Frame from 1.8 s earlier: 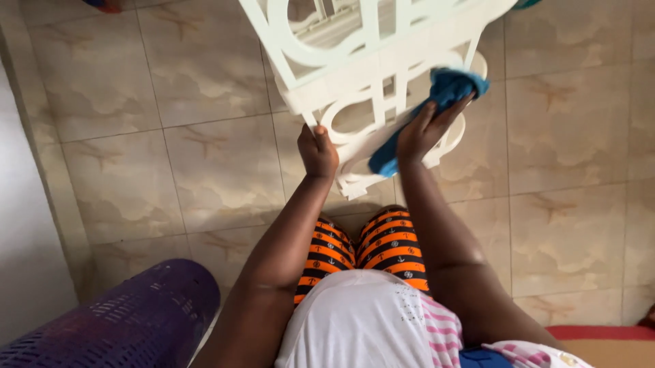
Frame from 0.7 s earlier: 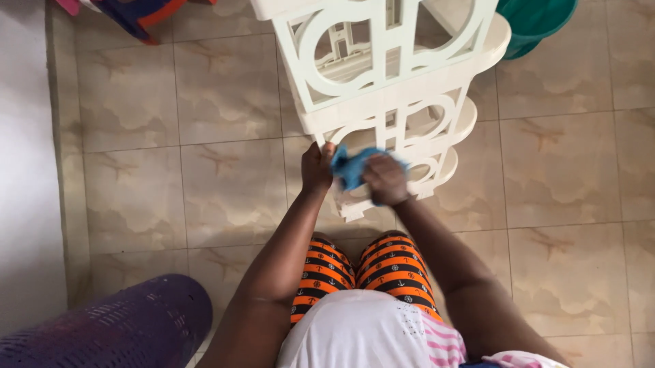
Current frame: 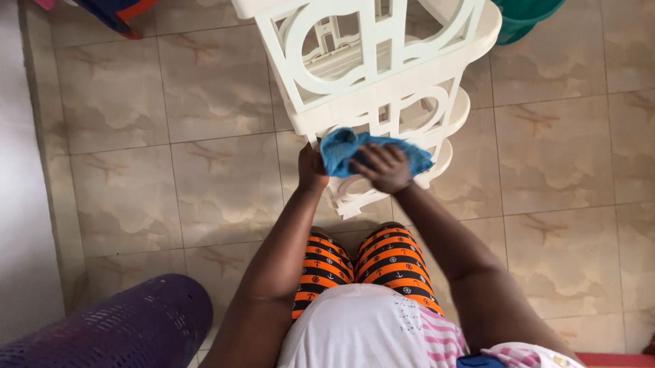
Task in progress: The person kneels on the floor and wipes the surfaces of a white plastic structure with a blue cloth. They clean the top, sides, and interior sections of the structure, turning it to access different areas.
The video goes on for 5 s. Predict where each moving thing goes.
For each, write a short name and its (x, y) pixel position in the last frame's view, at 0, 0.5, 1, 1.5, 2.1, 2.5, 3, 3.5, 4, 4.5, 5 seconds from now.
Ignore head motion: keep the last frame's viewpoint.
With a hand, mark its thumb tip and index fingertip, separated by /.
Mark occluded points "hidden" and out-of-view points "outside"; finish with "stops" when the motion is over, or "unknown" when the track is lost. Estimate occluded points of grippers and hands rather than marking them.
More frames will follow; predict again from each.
white plastic tiered rack: (370, 90) (370, 92) (362, 94) (364, 94) (358, 85) (354, 86) (379, 91) (387, 81) (437, 85) (380, 76) (360, 78)
blue cloth: (368, 153) (357, 91) (474, 54) (365, 174) (445, 126) (377, 163) (389, 183) (438, 163) (458, 176) (425, 159) (444, 145)
left hand: (319, 146)/(327, 146) (323, 148)/(327, 151) (323, 150)/(328, 156) (315, 145)/(317, 156) (318, 148)/(321, 160) (317, 148)/(321, 160) (347, 167)/(352, 159) (415, 178)/(406, 170) (309, 126)/(275, 106) (316, 118)/(280, 75) (327, 150)/(291, 107)
right hand: (358, 167)/(352, 158) (319, 138)/(328, 112) (442, 56)/(469, 32) (333, 167)/(340, 150) (440, 123)/(444, 120) (325, 199)/(329, 186) (336, 213)/(351, 190) (386, 183)/(399, 176) (419, 165)/(431, 156) (427, 128)/(434, 122) (454, 124)/(466, 116)

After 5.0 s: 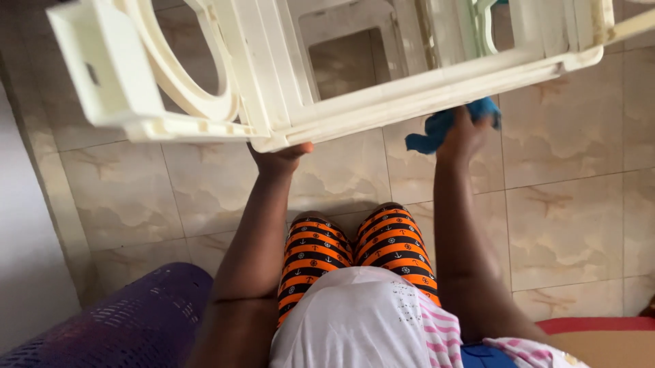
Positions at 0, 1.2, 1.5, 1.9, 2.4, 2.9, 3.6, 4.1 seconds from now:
white plastic tiered rack: (343, 56) (338, 38) (340, 41) (338, 36) (345, 37) (362, 46) (359, 38) (357, 43)
blue cloth: (448, 125) (425, 125) (483, 114) (523, 91) (326, 162) (384, 151) (345, 158) (448, 117)
left hand: (310, 149)/(263, 98) (311, 156)/(285, 115) (304, 167)/(261, 116) (302, 166)/(259, 116) (307, 143)/(296, 134) (302, 138)/(299, 127) (308, 144)/(302, 129) (303, 139)/(298, 126)
right hand: (460, 100)/(474, 89) (396, 136)/(408, 126) (527, 85)/(556, 66) (574, 64)/(567, 52) (288, 177)/(301, 172) (353, 161)/(358, 165) (319, 175)/(322, 176) (443, 112)/(465, 87)

